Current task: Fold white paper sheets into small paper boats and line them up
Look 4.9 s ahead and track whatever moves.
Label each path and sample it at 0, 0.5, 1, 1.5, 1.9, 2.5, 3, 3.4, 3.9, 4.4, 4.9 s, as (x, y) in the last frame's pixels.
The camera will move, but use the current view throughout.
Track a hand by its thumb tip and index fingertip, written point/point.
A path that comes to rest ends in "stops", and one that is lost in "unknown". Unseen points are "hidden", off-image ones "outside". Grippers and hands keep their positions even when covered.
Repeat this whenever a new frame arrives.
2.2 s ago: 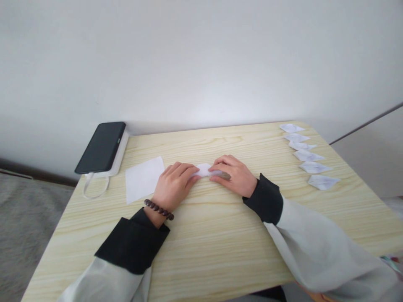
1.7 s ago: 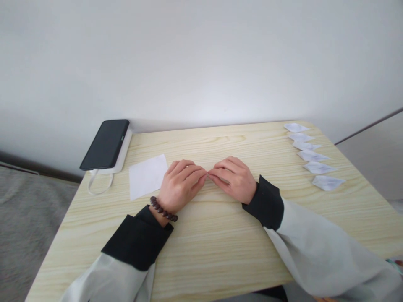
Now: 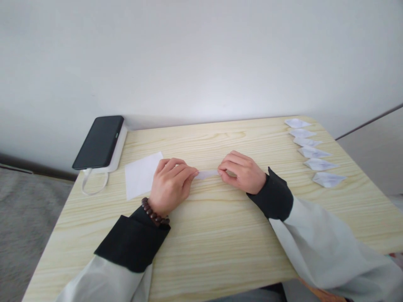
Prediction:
folded white paper: (207, 174) (203, 166) (205, 169) (202, 171) (202, 170) (201, 169) (203, 169) stops
left hand: (195, 173)/(197, 175) (196, 172)/(201, 169) (202, 180)/(208, 174) (200, 173)/(200, 173) (196, 171)/(199, 171) (193, 171)/(200, 170) (194, 172)/(202, 168) (195, 176)/(204, 172) (193, 176)/(205, 173) (193, 175)/(206, 170) (198, 175)/(203, 172)
right hand: (222, 170)/(221, 176) (218, 169)/(212, 168) (219, 163)/(221, 160) (220, 172)/(216, 173) (219, 175)/(213, 175) (220, 174)/(211, 176) (217, 175)/(208, 170) (215, 172)/(208, 174) (214, 173)/(209, 174) (215, 170)/(212, 172) (215, 170)/(212, 171)

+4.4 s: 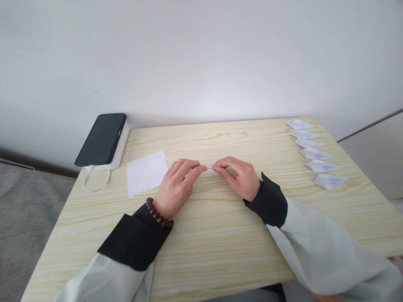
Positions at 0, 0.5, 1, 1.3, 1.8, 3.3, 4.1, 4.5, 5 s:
folded white paper: (208, 170) (206, 171) (205, 170) (203, 166) (201, 174) (207, 173) (202, 169) (203, 173) (199, 178)
left hand: (194, 174)/(207, 169) (199, 174)/(204, 171) (197, 173)/(204, 170) (199, 172)/(204, 167) (202, 176)/(209, 168) (200, 176)/(209, 171) (193, 172)/(201, 165) (205, 176)/(207, 172) (210, 178)/(210, 176)

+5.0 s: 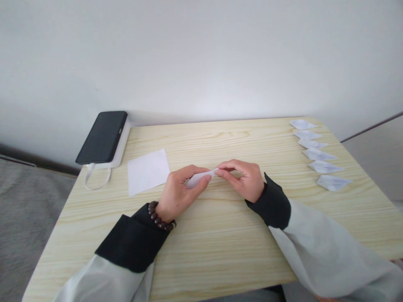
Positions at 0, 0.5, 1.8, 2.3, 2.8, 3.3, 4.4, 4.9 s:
folded white paper: (200, 177) (198, 193) (200, 184) (209, 174) (210, 171) (218, 174) stops
left hand: (212, 178)/(211, 176) (212, 177)/(213, 181) (214, 182)/(214, 188) (213, 181)/(208, 168) (208, 175)/(197, 170) (205, 173)/(202, 172) (204, 172)/(202, 171) (202, 173)/(204, 173)
right hand: (217, 172)/(217, 171) (217, 181)/(214, 180) (218, 185)/(220, 190) (217, 174)/(218, 172) (220, 176)/(220, 174) (217, 180)/(216, 178) (217, 174)/(217, 175) (217, 175)/(217, 176)

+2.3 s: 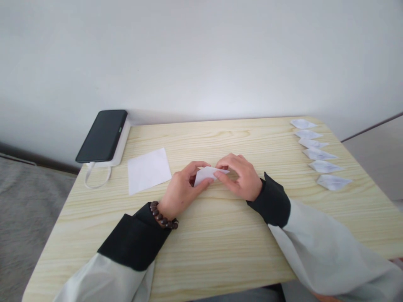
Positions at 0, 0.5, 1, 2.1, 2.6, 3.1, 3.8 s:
folded white paper: (209, 174) (211, 171) (218, 174) (219, 173) (219, 172) (218, 171) (220, 174)
left hand: (213, 180)/(209, 167) (208, 174)/(197, 170) (206, 172)/(202, 171) (204, 171)/(202, 170) (202, 172)/(204, 172) (200, 163)/(204, 168) (205, 174)/(204, 175)

